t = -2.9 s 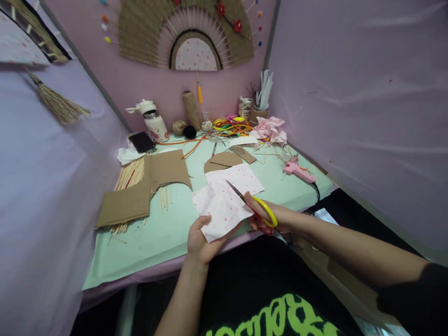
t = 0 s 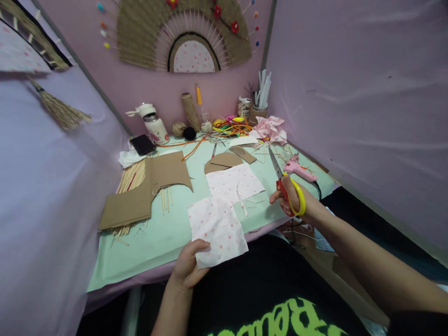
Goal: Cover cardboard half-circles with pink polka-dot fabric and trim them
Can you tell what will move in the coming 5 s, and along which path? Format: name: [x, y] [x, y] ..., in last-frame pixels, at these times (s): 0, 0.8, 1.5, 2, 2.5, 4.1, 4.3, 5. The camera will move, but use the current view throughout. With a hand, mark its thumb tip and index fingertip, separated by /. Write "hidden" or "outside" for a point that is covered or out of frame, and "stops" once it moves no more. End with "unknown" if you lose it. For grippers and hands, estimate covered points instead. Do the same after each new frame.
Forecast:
scissors with yellow and red handles: [285, 185] [278, 165] [262, 161] stops
squarish pink polka-dot fabric piece: [217, 231] [201, 228] [200, 228] [199, 228] [199, 227] [168, 185] stops
left hand: [211, 244]/[218, 223] [193, 234]/[194, 230] [191, 236]/[193, 233] [191, 236]/[192, 232] [190, 235]/[192, 232] [140, 187]/[127, 177] [184, 182]/[183, 173] [189, 179]/[193, 180]
right hand: [281, 172]/[278, 193] [274, 171]/[283, 167] [242, 181]/[237, 179] [297, 184]/[300, 188] [315, 198]/[304, 193] [247, 171]/[249, 162] [247, 175]/[249, 163] [248, 176]/[248, 167]

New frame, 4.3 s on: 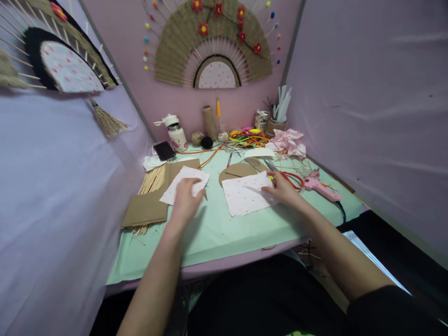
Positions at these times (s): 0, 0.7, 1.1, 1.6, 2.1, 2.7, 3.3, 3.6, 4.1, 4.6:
rectangular pink polka-dot fabric piece: [249, 194] [248, 197] [249, 196] [252, 203] [244, 208] stops
brown cardboard half-circle: [241, 170] [241, 170] [241, 170] [241, 170] [241, 170] [241, 170] [240, 171] [261, 139] [247, 184] [245, 195]
left hand: [201, 189]/[200, 181] [205, 186]/[208, 188] [235, 209]/[235, 206] [237, 202]/[239, 204] [247, 212]/[236, 191] [247, 212]/[237, 191] [247, 213]/[237, 192] [247, 213]/[237, 192] [239, 213]/[230, 191] [233, 204]/[227, 184]
right hand: [263, 188]/[265, 176] [264, 189]/[264, 180] [266, 197]/[271, 182] [269, 192]/[267, 186] [251, 190]/[249, 192] [429, 177]/[404, 179] [242, 181]/[245, 158] [258, 152]/[259, 143] [254, 196]/[254, 165] [251, 205]/[251, 175]

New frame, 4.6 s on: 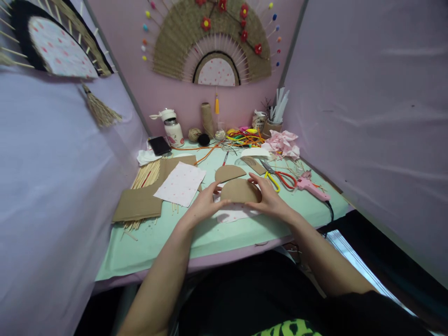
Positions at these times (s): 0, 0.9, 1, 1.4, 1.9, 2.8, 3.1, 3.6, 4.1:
pink hot glue gun: [311, 187] [311, 187] [311, 187] [311, 187] [311, 187] [310, 184] [307, 184] [339, 170] [303, 181]
left hand: [229, 200]/[223, 181] [224, 219]/[223, 188] [224, 219]/[223, 188] [224, 219]/[223, 188] [224, 216]/[223, 188] [244, 203]/[242, 188] [244, 203]/[241, 185] [243, 203]/[240, 185] [245, 207]/[241, 185]
right hand: [246, 202]/[247, 172] [248, 208]/[242, 180] [248, 208]/[241, 180] [247, 207]/[240, 180] [259, 203]/[257, 177] [310, 187]/[313, 183] [305, 189]/[310, 181] [334, 175]/[338, 171] [306, 177]/[291, 183]

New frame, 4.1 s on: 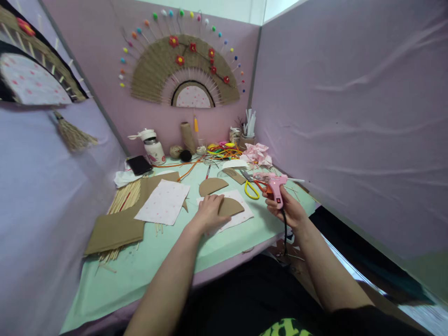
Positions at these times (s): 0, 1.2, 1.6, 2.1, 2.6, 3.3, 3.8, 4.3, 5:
brown cardboard half-circle: [229, 207] [204, 194] [206, 204] [209, 205] [209, 206] [209, 206] [209, 204] [208, 203] [207, 199]
pink hot glue gun: [275, 187] [258, 177] [234, 200] [233, 202] [233, 201] [236, 196] [241, 192] [245, 190] [247, 190]
left hand: [230, 217]/[225, 197] [195, 196]/[208, 179] [199, 210]/[212, 193] [202, 213]/[217, 192] [204, 213]/[217, 190] [203, 213]/[217, 193] [201, 212]/[217, 192] [197, 206]/[220, 187] [198, 199]/[219, 187]
right hand: [277, 183]/[267, 190] [266, 183]/[240, 194] [239, 203]/[223, 216] [238, 206]/[230, 220] [239, 205]/[232, 222] [241, 200]/[235, 218] [247, 196]/[241, 215] [249, 193]/[244, 214] [251, 191]/[240, 206]

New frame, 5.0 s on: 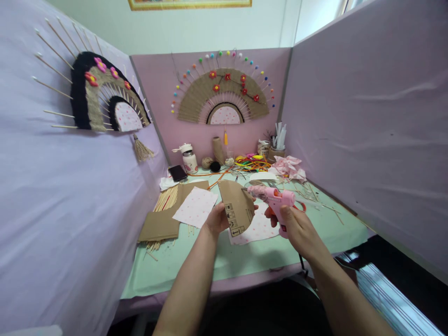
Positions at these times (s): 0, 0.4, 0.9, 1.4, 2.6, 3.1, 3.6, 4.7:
brown cardboard half-circle: [237, 206] [234, 203] [232, 200] [229, 196] [225, 192] [224, 191] [226, 192] [246, 212]
pink hot glue gun: [277, 201] [278, 201] [279, 202] [279, 204] [279, 208] [278, 210] [285, 208] [276, 209]
left hand: [228, 205]/[248, 196] [224, 201]/[238, 196] [223, 198]/[236, 191] [221, 195]/[233, 183] [219, 193]/[228, 180] [219, 193]/[227, 180] [222, 194]/[229, 181] [241, 215]/[251, 199]
right hand: [281, 203]/[268, 217] [283, 203]/[272, 220] [282, 203]/[276, 223] [280, 205]/[279, 227] [281, 209]/[279, 231] [281, 212]/[284, 237] [287, 209]/[275, 225] [277, 212]/[268, 226]

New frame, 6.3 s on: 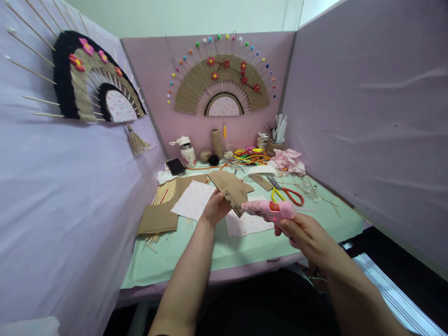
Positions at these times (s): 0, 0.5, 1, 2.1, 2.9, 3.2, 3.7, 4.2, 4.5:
brown cardboard half-circle: [228, 190] [235, 198] [241, 208] [233, 196] [230, 188] [246, 194] [256, 207] [256, 211] [256, 211]
pink hot glue gun: [274, 212] [287, 202] [285, 203] [278, 210] [327, 194] [320, 199] [326, 202] stops
left hand: [224, 193]/[233, 180] [227, 201]/[239, 186] [232, 213]/[245, 192] [227, 199]/[238, 180] [230, 190]/[235, 176] [249, 204]/[244, 182] [257, 218]/[251, 193] [257, 221]/[251, 194] [257, 224]/[252, 194]
right hand: [275, 217]/[277, 234] [289, 205]/[277, 217] [288, 205]/[275, 220] [279, 214]/[279, 231] [330, 201]/[330, 200] [323, 203]/[326, 197] [268, 211]/[267, 199] [268, 216]/[265, 208] [267, 218]/[266, 210]

